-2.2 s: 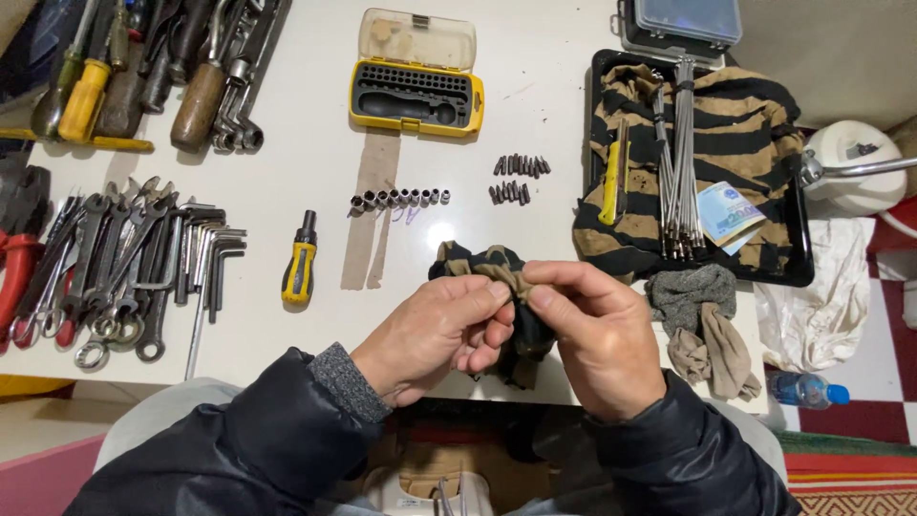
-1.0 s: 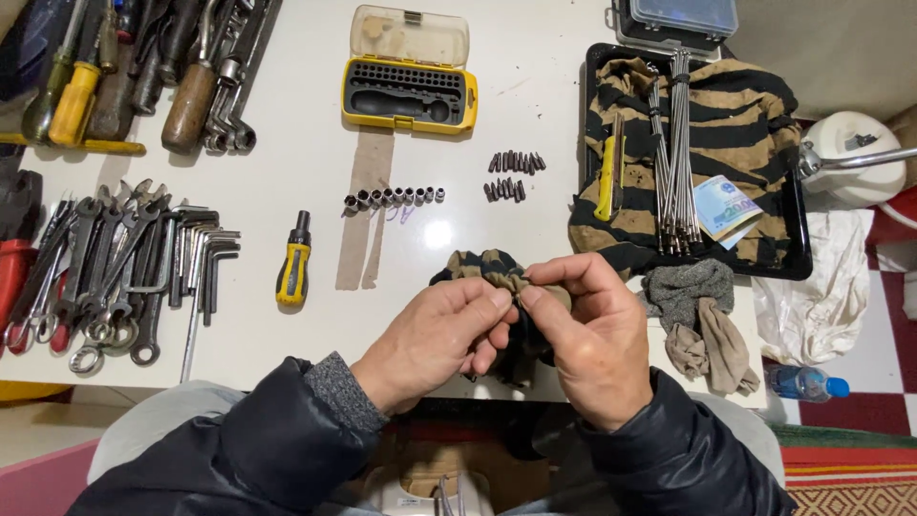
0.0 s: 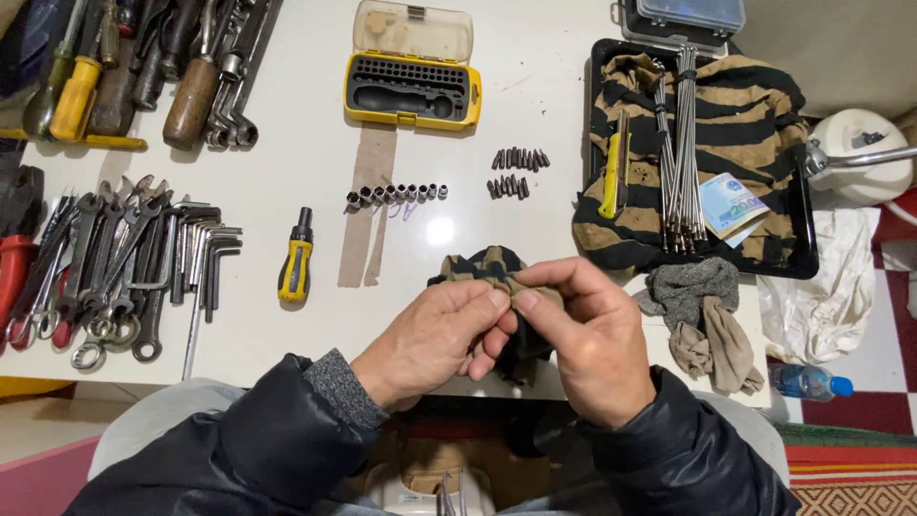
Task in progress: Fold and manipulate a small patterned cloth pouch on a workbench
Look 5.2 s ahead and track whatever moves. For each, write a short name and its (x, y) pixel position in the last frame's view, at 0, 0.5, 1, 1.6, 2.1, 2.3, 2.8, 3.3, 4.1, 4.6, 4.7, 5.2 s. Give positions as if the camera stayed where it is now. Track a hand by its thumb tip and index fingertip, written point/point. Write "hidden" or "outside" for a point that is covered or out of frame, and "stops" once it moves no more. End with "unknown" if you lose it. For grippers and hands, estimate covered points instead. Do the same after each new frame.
black and tan striped cloth: (506, 291) (507, 294) (503, 282) (527, 316) (511, 308) (505, 318) (522, 298) (516, 296) (507, 293) (525, 293) stops
small metal screwdriver bit: hidden hidden hidden hidden hidden hidden hidden (494, 290) (507, 291) (515, 291) stops
left hand: (503, 292)/(512, 333) (502, 292)/(515, 326) (501, 283)/(495, 319) (506, 292)/(511, 327) (487, 277)/(495, 313) (478, 269)/(483, 293) (431, 246)/(443, 277) (479, 285)/(488, 326) (492, 277)/(498, 319) (500, 285)/(506, 327) stops
right hand: (523, 297)/(523, 273) (531, 292)/(532, 272) (534, 298)/(512, 277) (545, 278)/(538, 273) (553, 278)/(545, 255) (538, 285)/(522, 269) (631, 245)/(617, 236) (553, 268)/(543, 254) (527, 296)/(532, 282) (557, 283)/(567, 269) (533, 298)/(547, 286) (555, 283)/(562, 274)

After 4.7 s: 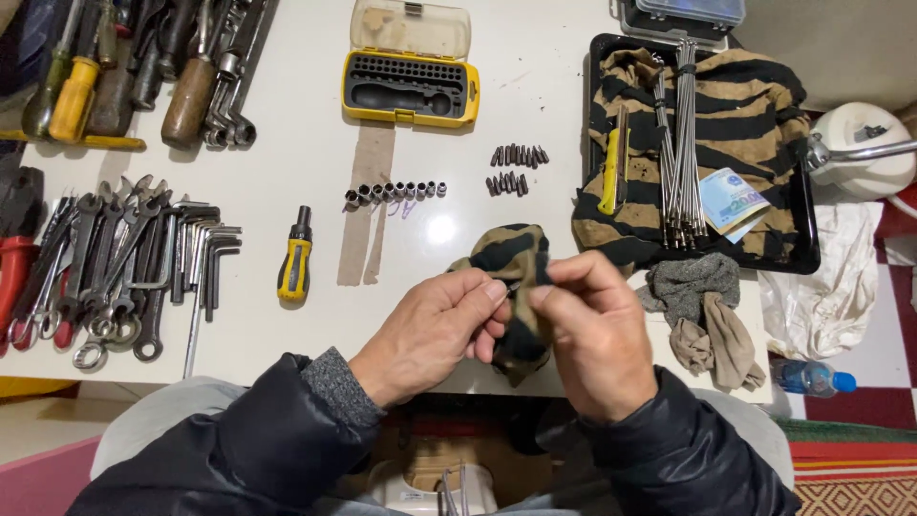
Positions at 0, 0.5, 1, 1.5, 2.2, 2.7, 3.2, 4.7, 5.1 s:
left hand: (501, 282)/(506, 324) (498, 281)/(507, 323) (512, 297)/(508, 329) (508, 293)/(507, 318) (514, 301)/(508, 328) (518, 306)/(511, 326) (509, 299)/(510, 324) (513, 306)/(509, 325) (512, 307)/(509, 327)
right hand: (532, 294)/(545, 282) (553, 280)/(560, 271) (534, 298)/(551, 288) (531, 292)/(544, 289) (532, 299)/(551, 291) (532, 302)/(548, 294) (528, 300)/(543, 292) (544, 293)/(560, 285) (533, 304)/(549, 299)

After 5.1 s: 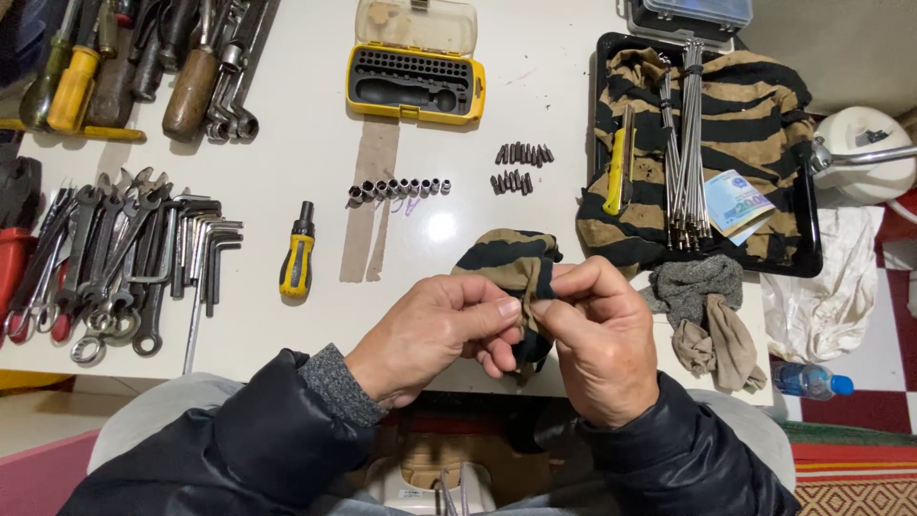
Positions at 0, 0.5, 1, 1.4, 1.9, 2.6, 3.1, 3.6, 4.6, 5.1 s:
left hand: (518, 307)/(514, 327) (523, 302)/(528, 329) (519, 300)/(523, 319) (519, 300)/(524, 325) (524, 310)/(527, 331) (515, 306)/(511, 323) (511, 298)/(508, 299) (514, 299)/(513, 305) (523, 306)/(523, 312) (523, 310)/(521, 311)
right hand: (539, 305)/(556, 299) (544, 301)/(559, 292) (540, 300)/(554, 283) (543, 302)/(554, 293) (557, 292)/(566, 282) (531, 300)/(531, 277) (558, 284)/(557, 261) (540, 299)/(541, 279) (559, 285)/(569, 276) (562, 287)/(573, 274)

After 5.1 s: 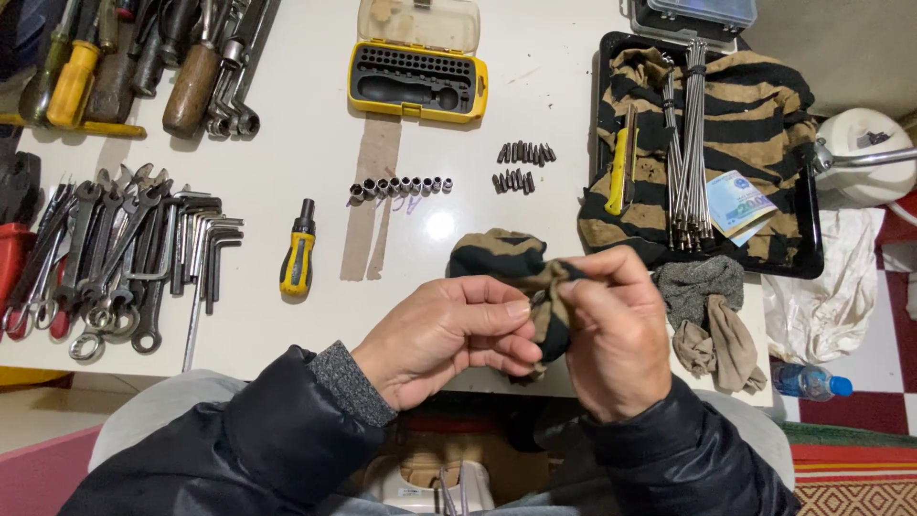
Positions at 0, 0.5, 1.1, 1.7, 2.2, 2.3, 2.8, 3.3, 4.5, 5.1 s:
left hand: (525, 310)/(524, 311) (524, 309)/(522, 303) (523, 304)/(522, 297) (527, 312)/(522, 308) (521, 308)/(522, 310) (522, 306)/(521, 305) (527, 311)/(529, 306) (524, 313)/(526, 307) (506, 299)/(509, 322) (494, 255)/(509, 316)
right hand: (564, 288)/(576, 275) (551, 295)/(554, 279) (550, 306)/(555, 282) (569, 291)/(581, 278) (556, 308)/(555, 287) (555, 297)/(558, 276) (559, 308)/(560, 284) (553, 306)/(553, 285) (531, 308)/(521, 294) (538, 300)/(528, 282)

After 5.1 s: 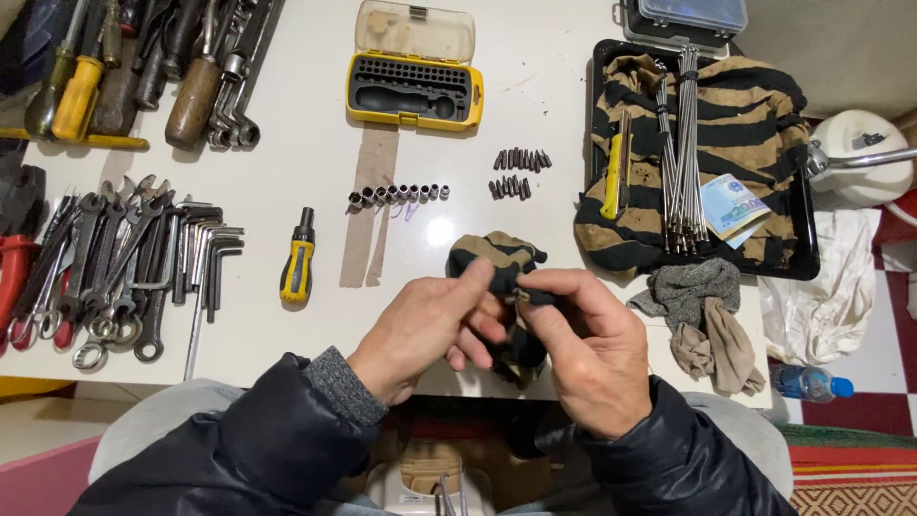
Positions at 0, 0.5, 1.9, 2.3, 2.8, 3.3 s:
left hand: (489, 259)/(506, 320) (492, 284)/(448, 319) (498, 287)/(492, 312) (515, 300)/(508, 322) stops
right hand: (533, 303)/(524, 286) (504, 326)/(497, 307) (538, 292)/(540, 271) (530, 303)/(532, 287) (532, 298)/(530, 276) (532, 296)/(527, 277)

